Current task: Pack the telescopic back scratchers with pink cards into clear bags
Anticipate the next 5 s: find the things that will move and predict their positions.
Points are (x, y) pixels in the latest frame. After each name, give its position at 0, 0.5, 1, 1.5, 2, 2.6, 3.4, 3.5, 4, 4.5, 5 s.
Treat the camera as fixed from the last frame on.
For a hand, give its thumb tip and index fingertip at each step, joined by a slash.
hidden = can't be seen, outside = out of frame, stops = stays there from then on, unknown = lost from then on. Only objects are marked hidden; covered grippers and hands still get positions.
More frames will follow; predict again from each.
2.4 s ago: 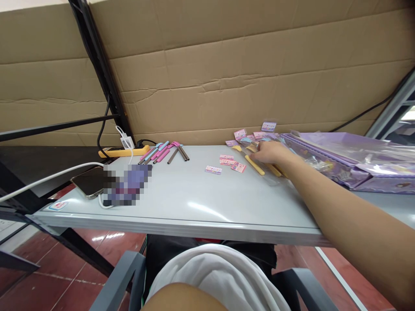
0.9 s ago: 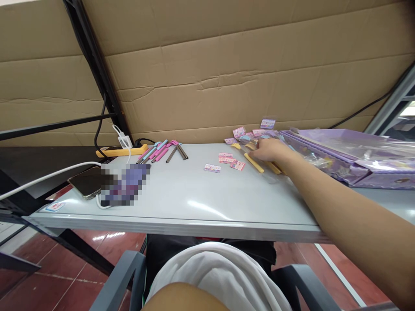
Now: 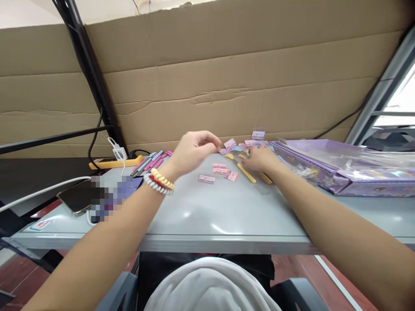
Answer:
pink-claw telescopic back scratcher: hidden hidden hidden hidden hidden hidden (178, 155) (187, 152) (201, 166) (192, 163) (205, 165)
pink-claw telescopic back scratcher: hidden hidden hidden hidden hidden hidden (184, 163) (186, 160) (188, 157) (190, 160) (195, 160)
left hand: (216, 151)/(221, 150) (192, 162)/(188, 158) (194, 166)/(184, 167) (189, 165)/(181, 164) (175, 166)/(171, 163) (175, 168)/(173, 169) (181, 161)/(178, 166) (185, 158)/(182, 161) (194, 169)/(193, 170) (187, 167)/(185, 167) (201, 168)/(201, 168)

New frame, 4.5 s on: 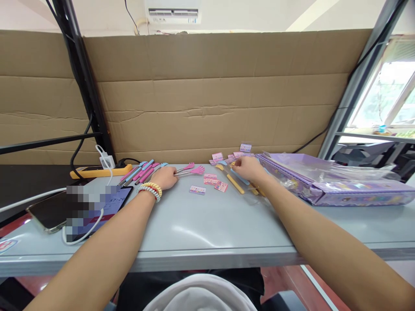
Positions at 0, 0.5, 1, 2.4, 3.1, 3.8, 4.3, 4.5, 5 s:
pink-claw telescopic back scratcher: (184, 174) (196, 175) (196, 177) (207, 155) (220, 150) (219, 158) (209, 162) (198, 163) (200, 172)
pink-claw telescopic back scratcher: (181, 170) (187, 171) (179, 180) stops
left hand: (178, 177)/(176, 178) (193, 178)/(192, 179) (194, 179)/(191, 183) (179, 156)/(172, 170) (162, 156)/(160, 163) (166, 165)/(160, 170) (167, 165)/(161, 172) (173, 161)/(167, 168) (193, 165)/(184, 174)
right hand: (235, 168)/(235, 169) (217, 176)/(218, 179) (224, 178)/(216, 178) (244, 144)/(248, 146) unknown

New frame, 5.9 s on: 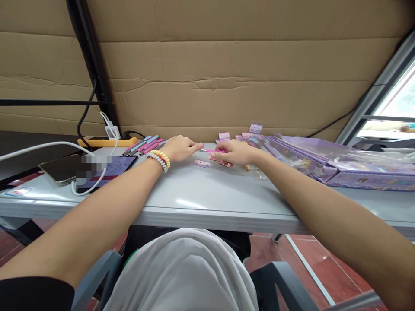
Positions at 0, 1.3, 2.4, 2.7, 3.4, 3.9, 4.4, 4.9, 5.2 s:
pink-claw telescopic back scratcher: (204, 150) (202, 160) (203, 150) (203, 151) (208, 135) (217, 132) (228, 125) (237, 124) (228, 125)
left hand: (204, 145)/(189, 157) (203, 164)/(190, 165) (201, 153)/(198, 157) (207, 154)/(192, 158) (193, 135)/(180, 150) (202, 133)/(189, 150) (194, 127)/(182, 141) (177, 126)/(172, 136) (166, 126)/(162, 134)
right hand: (209, 157)/(220, 160) (214, 171)/(222, 166) (212, 158)/(221, 156) (215, 156)/(223, 156) (242, 131)/(240, 134) (257, 116)/(253, 124) (289, 109)/(283, 116) (321, 112)/(313, 117) (310, 112)/(301, 117)

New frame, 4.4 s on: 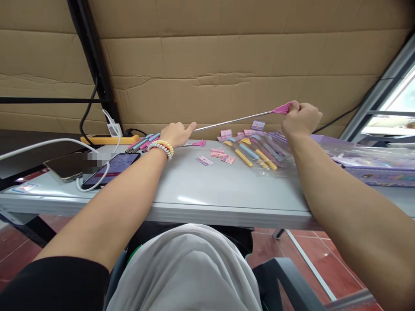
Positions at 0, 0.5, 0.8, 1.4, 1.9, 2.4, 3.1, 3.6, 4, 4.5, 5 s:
pink-claw telescopic back scratcher: (230, 121) (239, 120) (230, 121) (209, 125) (205, 134) (202, 155) stops
left hand: (196, 123)/(184, 138) (179, 123)/(174, 133) (168, 123)/(163, 131) (193, 121)/(184, 138) (212, 136)/(198, 147) (204, 160)/(194, 163) stops
right hand: (293, 105)/(286, 112) (326, 108)/(317, 112) (315, 107)/(305, 113) (241, 111)/(237, 123) (215, 134)/(223, 142) (218, 163)/(227, 161) (220, 164)/(217, 155) (219, 164)/(216, 155) (225, 146)/(228, 143) (231, 151)/(232, 149) (227, 155)/(234, 146)

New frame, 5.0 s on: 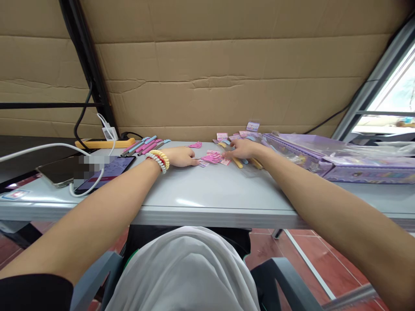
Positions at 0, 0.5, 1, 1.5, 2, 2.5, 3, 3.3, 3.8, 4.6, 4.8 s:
right hand: (223, 156)/(230, 148) (224, 157)/(230, 149) (228, 156)/(230, 151) (230, 145)/(231, 146) (227, 149)/(231, 150) (226, 162)/(230, 160) (226, 162)/(230, 160) (227, 158)/(230, 158) (226, 154)/(226, 155) (224, 157)/(225, 158) (224, 157)/(225, 158)

